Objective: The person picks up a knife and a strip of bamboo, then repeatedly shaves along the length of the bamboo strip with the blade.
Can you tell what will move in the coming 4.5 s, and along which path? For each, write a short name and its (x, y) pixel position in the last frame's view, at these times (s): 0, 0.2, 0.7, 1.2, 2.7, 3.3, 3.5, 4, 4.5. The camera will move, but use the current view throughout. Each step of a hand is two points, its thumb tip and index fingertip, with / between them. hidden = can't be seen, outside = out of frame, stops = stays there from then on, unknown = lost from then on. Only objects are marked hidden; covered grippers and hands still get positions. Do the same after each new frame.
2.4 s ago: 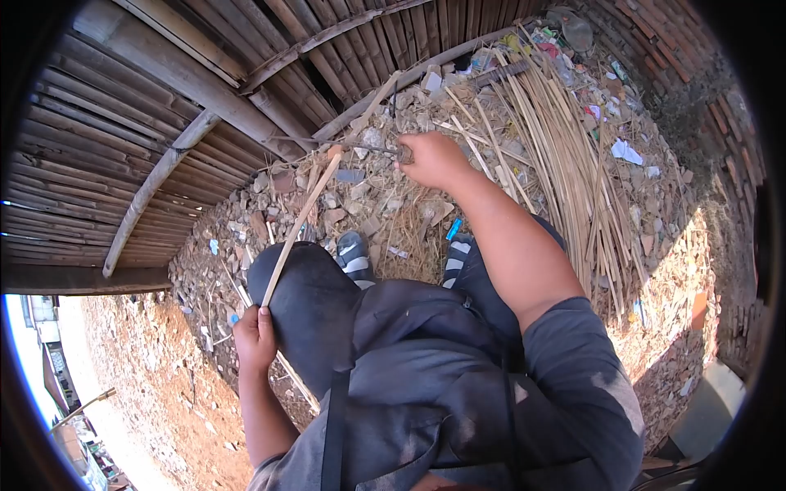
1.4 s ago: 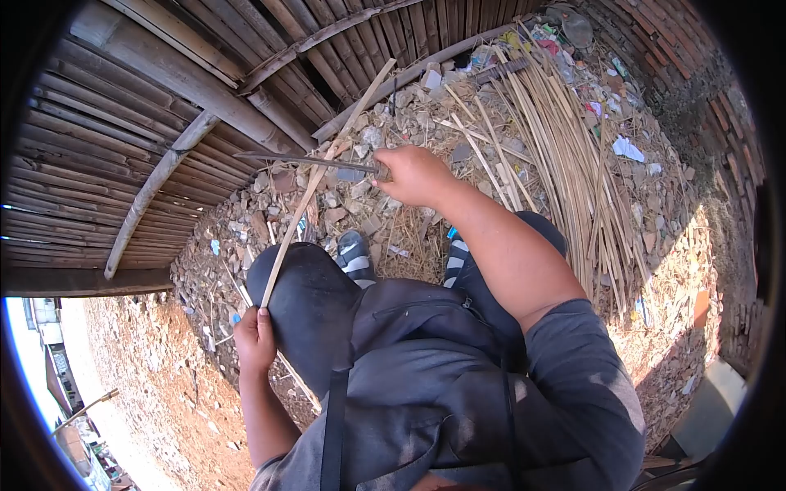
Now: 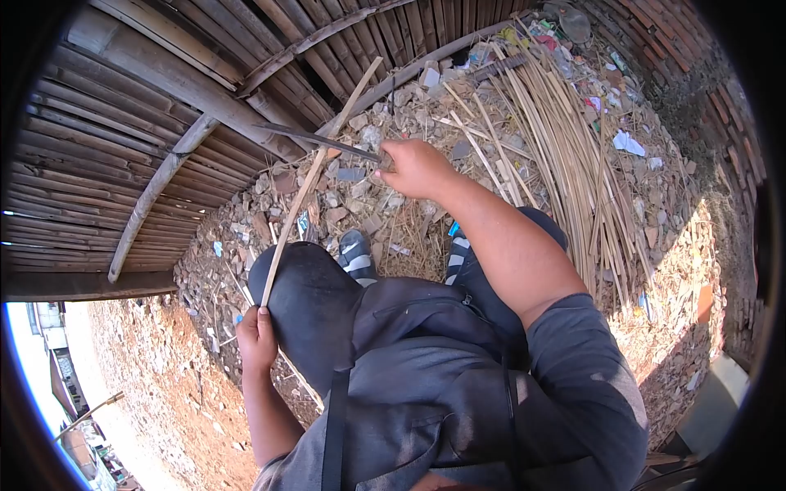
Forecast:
long dark-bladed knife: (329, 142) (328, 142) (313, 156) (309, 161) (336, 143) (317, 161) (338, 140) (325, 138) (325, 138)
right hand: (381, 174)/(389, 158) (382, 174)/(389, 159) (376, 185)/(376, 162) (378, 183)/(379, 166) (396, 166)/(399, 147) (387, 177)/(386, 160) (391, 167)/(394, 146) (377, 177)/(383, 153) (378, 181)/(383, 158)

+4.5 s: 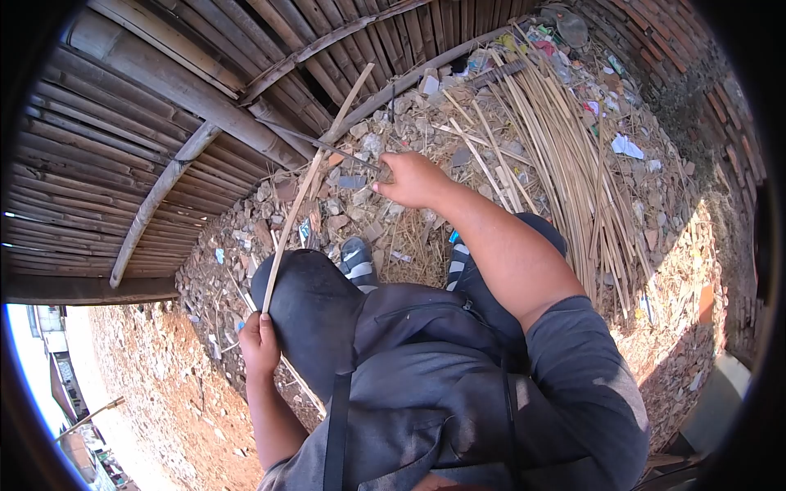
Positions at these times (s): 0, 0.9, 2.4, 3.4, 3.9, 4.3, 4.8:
long dark-bladed knife: (327, 146) (328, 147) (340, 149) (310, 192) (305, 196) (337, 153) (338, 143)
right hand: (379, 188)/(384, 166) (378, 188)/(384, 164) (400, 172)/(399, 152) (382, 193)/(379, 173) (375, 203)/(373, 185) (397, 174)/(399, 156) (394, 178)/(397, 158)

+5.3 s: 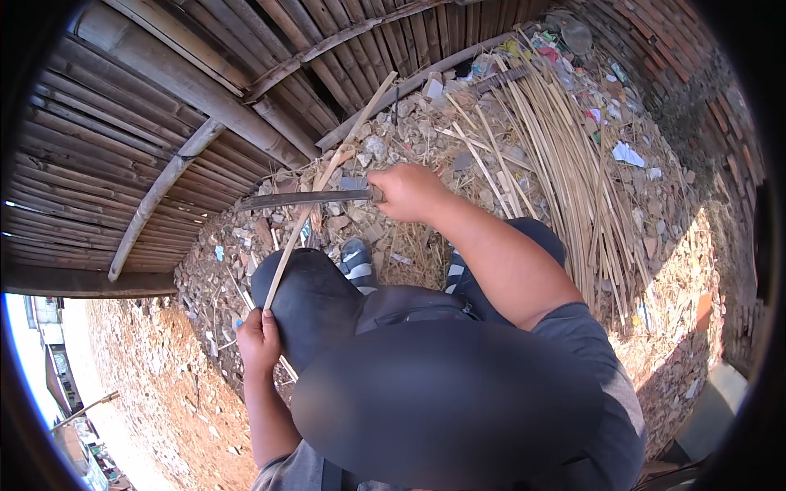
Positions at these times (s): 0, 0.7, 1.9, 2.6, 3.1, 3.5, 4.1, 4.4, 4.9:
long dark-bladed knife: (312, 198) (329, 153) (327, 168) (324, 166) (341, 162) (334, 169) (320, 202) (336, 173) (332, 178)
long thin bamboo strip: (317, 193) (311, 189) (310, 189) (310, 187) (312, 185) (313, 187) (326, 195) (326, 203) (328, 205)
right hand: (379, 202)/(379, 184) (383, 184)/(390, 166) (386, 191)/(391, 177) (381, 194)/(383, 173) (409, 180)/(407, 155) (403, 186)/(399, 167) (393, 196)/(388, 177) (410, 186)/(398, 169) (402, 188)/(397, 173)

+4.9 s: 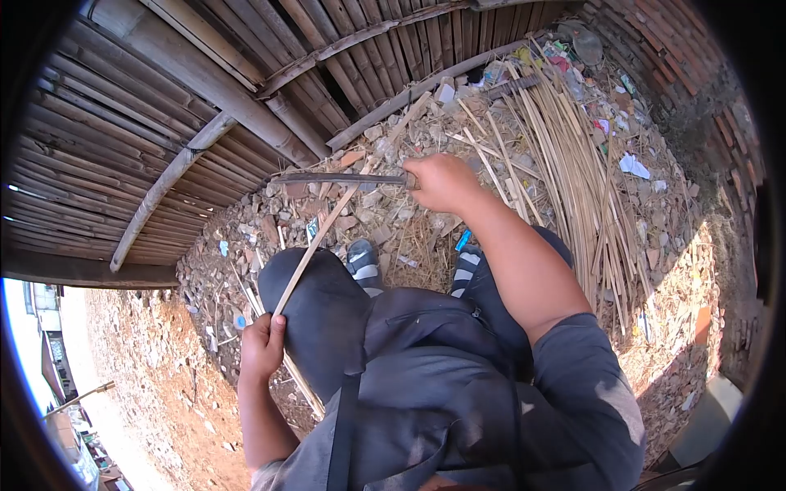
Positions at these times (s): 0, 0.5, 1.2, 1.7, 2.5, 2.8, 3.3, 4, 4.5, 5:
long dark-bladed knife: (346, 178) (348, 172) (345, 172) (338, 201) (336, 198) (337, 197) (335, 196) (333, 195) (335, 194) (339, 186)
right hand: (416, 191)/(411, 176) (420, 188)/(414, 173) (408, 190)/(413, 174) (401, 208)/(402, 190) (400, 208)/(400, 189) (398, 209)/(398, 189) (397, 208)/(399, 191) (399, 209)/(397, 193) (398, 207)/(397, 187) (400, 202)/(403, 184)

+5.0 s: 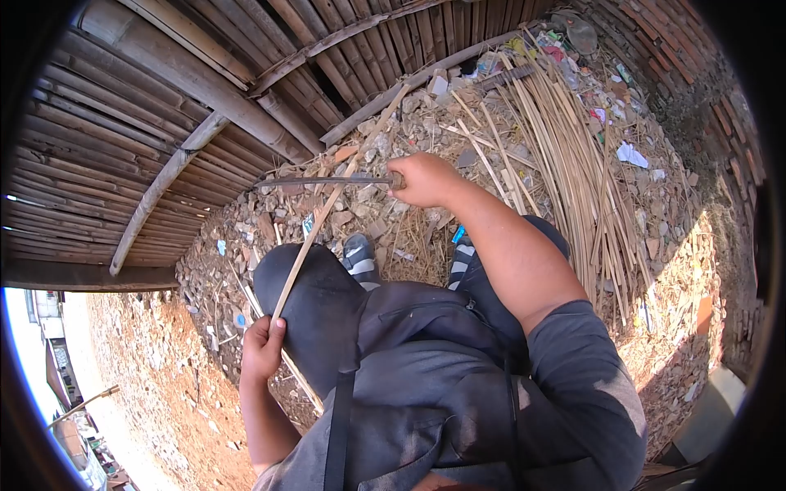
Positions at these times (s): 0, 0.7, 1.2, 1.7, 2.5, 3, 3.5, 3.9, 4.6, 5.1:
long dark-bladed knife: (330, 180) (330, 180) (329, 179) (327, 178) (336, 173) (325, 181) (325, 204) (327, 195) (318, 214) (337, 167)
right hand: (392, 195)/(395, 177) (392, 194)/(395, 176) (391, 194)/(394, 176) (389, 194)/(392, 176) (396, 196)/(395, 167) (397, 190)/(394, 171) (403, 195)/(393, 179) (402, 197)/(392, 183) (393, 200)/(385, 191) (400, 186)/(403, 170)

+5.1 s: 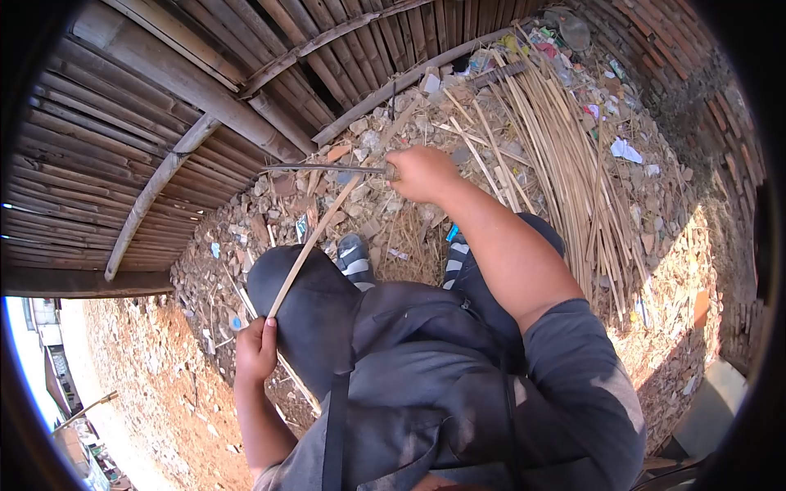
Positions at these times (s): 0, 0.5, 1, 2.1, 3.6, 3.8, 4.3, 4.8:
long dark-bladed knife: (329, 168) (340, 148) (318, 182) (334, 154) (339, 168) (328, 177) (327, 199) (313, 206)
right hand: (392, 186)/(396, 169) (394, 176)/(398, 158) (385, 194)/(383, 174) (392, 179)/(396, 163) (415, 172)/(405, 160) (405, 174)/(398, 161) (397, 188)/(393, 172) (387, 197)/(379, 182)

